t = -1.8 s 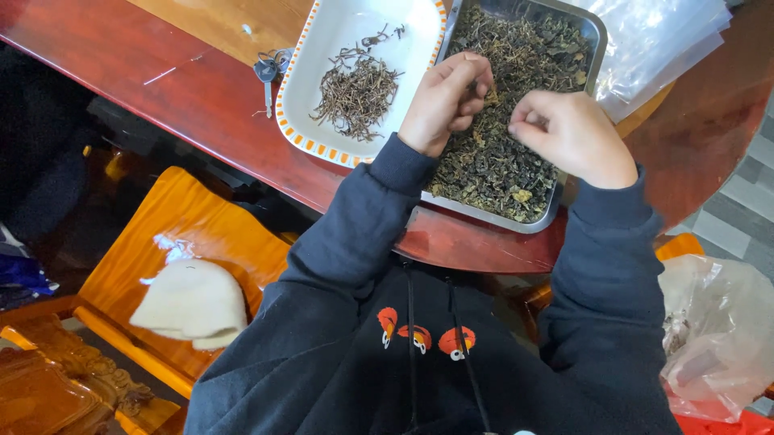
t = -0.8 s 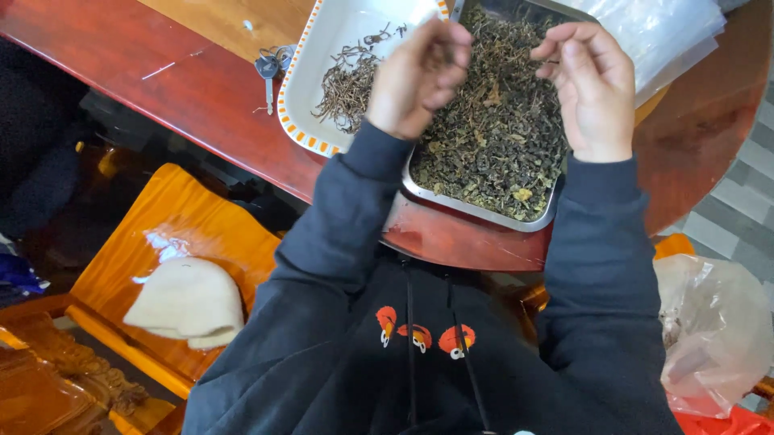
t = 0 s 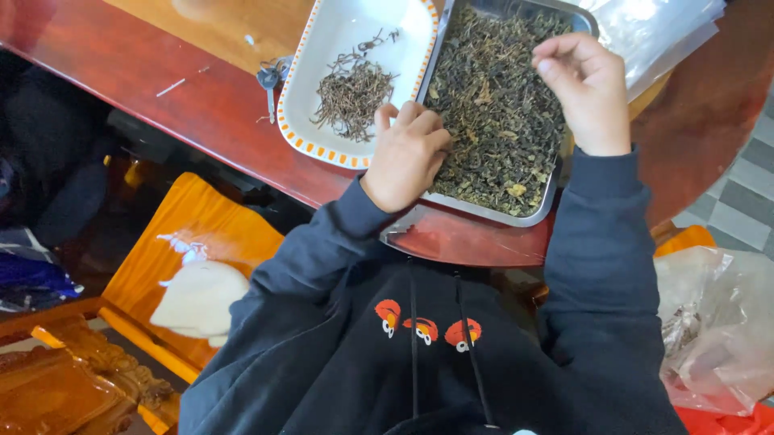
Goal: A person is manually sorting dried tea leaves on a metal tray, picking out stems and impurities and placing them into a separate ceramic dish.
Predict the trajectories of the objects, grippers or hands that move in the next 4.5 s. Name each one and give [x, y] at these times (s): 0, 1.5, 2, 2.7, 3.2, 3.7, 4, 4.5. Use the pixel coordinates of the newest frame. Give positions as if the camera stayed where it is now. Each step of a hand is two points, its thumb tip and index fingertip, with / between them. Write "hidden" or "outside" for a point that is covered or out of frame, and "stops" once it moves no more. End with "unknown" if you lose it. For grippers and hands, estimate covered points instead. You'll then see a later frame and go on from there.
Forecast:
thin brown tea stem: hidden hidden hidden [458, 108] [454, 108] [469, 126] [474, 130] hidden
left hand: [442, 146]/[442, 148] [453, 113]/[447, 106] [449, 105]/[447, 106] [455, 107]/[453, 106] [451, 108]/[452, 106] [467, 129]/[467, 124] [471, 133]/[472, 128] [355, 86]/[351, 68]
right hand: [542, 61]/[536, 53] [518, 110]/[516, 98] [508, 131]/[508, 128] [497, 121]/[499, 121] [526, 105]/[518, 102] [477, 123]/[474, 111] [476, 131]/[476, 119] [506, 141]/[506, 143]

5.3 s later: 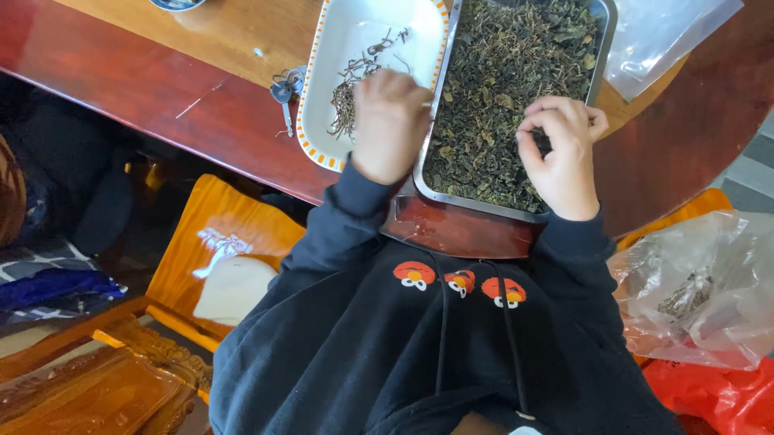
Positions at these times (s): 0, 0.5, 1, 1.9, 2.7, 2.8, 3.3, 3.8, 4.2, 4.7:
thin brown tea stem: hidden hidden hidden hidden [481, 123] [481, 122] [500, 146] [395, 94] hidden hidden
left hand: [423, 106]/[427, 102] [478, 111]/[472, 116] [454, 121]/[458, 123] [488, 108]/[482, 118] [480, 120]/[481, 119] [479, 123]/[480, 120] [497, 144]/[498, 141] [390, 97]/[390, 94] [396, 99]/[398, 100] [466, 90]/[461, 95]
right hand: [525, 128]/[526, 135] [538, 120]/[536, 120] [548, 122]/[544, 122] [547, 123]/[546, 125] [543, 125]/[546, 126] [541, 126]/[546, 121] [508, 139]/[510, 142] [533, 127]/[531, 128] [520, 130]/[523, 131] [532, 127]/[537, 129]

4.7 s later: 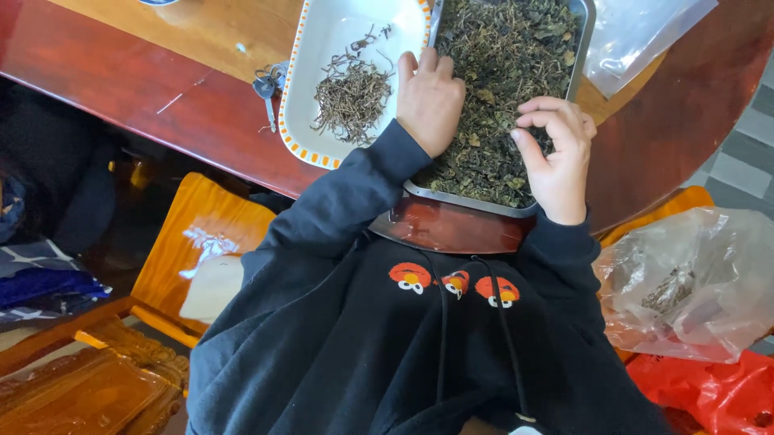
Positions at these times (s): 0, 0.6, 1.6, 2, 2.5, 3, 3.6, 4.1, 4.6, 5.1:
thin brown tea stem: hidden hidden hidden [468, 124] [487, 130] hidden hidden hidden hidden hidden
left hand: [453, 89]/[448, 95] [455, 86]/[453, 92] [453, 112]/[453, 122] [467, 121]/[466, 127] [484, 129]/[483, 129] [367, 104]/[360, 101] [434, 104]/[430, 108] [447, 109]/[450, 111] [470, 127]/[473, 129] [472, 127]/[478, 126]
right hand: [516, 126]/[520, 128] [501, 134]/[501, 129] [504, 134]/[503, 144] [508, 125]/[507, 133] [490, 127]/[493, 133] [490, 122]/[483, 129] [493, 126]/[488, 132] [512, 109]/[511, 116] [493, 125]/[495, 118] [484, 131]/[490, 121]

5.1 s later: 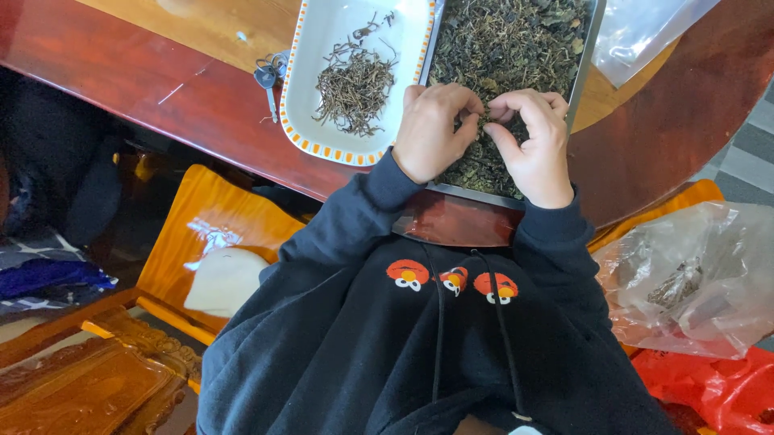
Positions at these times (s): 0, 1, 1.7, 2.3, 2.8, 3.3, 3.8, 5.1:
left hand: [474, 116]/[479, 115] [380, 80]/[395, 82] [412, 93]/[414, 96] [434, 103]/[433, 99] [453, 108]/[455, 114] [321, 88]/[318, 104] [365, 96]/[358, 106] [511, 79]/[503, 85]
right hand: [486, 119]/[492, 108] [511, 130]/[507, 130] [497, 115]/[496, 121] [516, 98]/[524, 110] [518, 102]/[522, 107] [445, 96]/[454, 107] [555, 58]/[547, 56] [547, 56]/[543, 64]

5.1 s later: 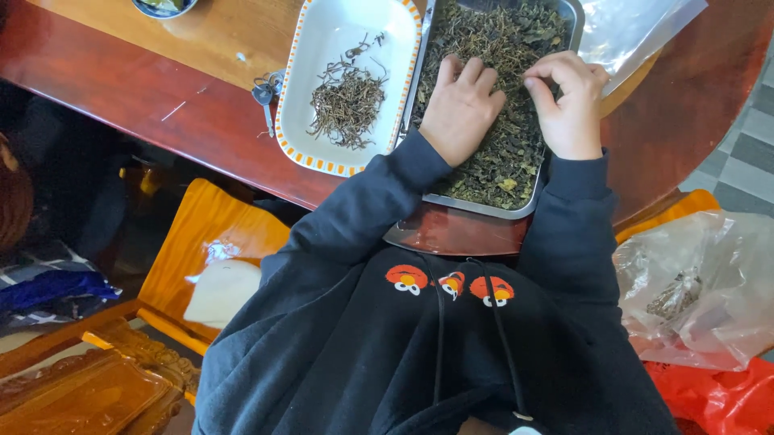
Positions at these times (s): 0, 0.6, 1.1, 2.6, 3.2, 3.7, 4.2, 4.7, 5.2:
thin brown tea stem: hidden hidden hidden hidden hidden hidden [450, 122] [474, 119] [451, 122]
left hand: [495, 96]/[488, 101] [466, 101]/[469, 104] [447, 107]/[463, 107] [444, 102]/[456, 106] [429, 90]/[445, 92] [453, 108]/[449, 104] [445, 120]/[444, 124] [471, 122]/[466, 123] [447, 123]/[449, 124]
right hand: [528, 74]/[525, 81] [530, 76]/[526, 84] [519, 88]/[521, 91] [520, 85]/[521, 92] [521, 84]/[521, 93] [521, 85]/[521, 94] [514, 94]/[514, 102] [479, 116]/[481, 122] [474, 118]/[477, 115]

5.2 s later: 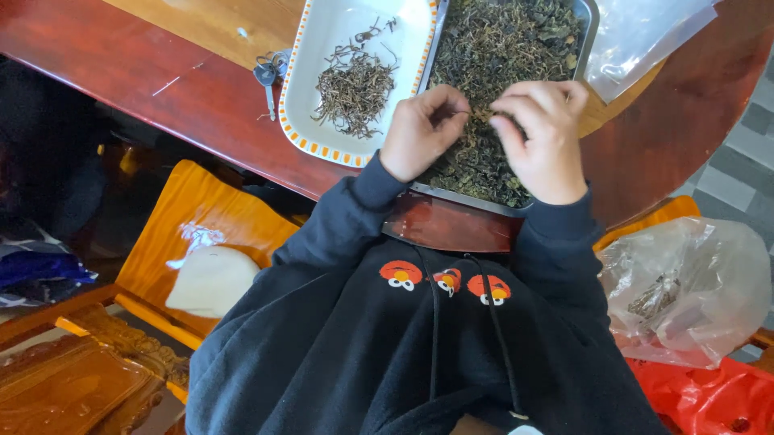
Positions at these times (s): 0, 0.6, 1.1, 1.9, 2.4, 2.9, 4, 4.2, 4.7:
left hand: [462, 115]/[465, 115] [402, 113]/[399, 104] [429, 118]/[427, 114] [460, 130]/[458, 129] stops
right hand: [492, 110]/[495, 108] [523, 43]/[514, 18] [499, 53]/[487, 45] [537, 30]/[526, 7] [522, 30]/[516, 29] [504, 74]/[496, 38] [506, 74]/[504, 56] [559, 34]/[552, 18] [537, 48]/[536, 54]

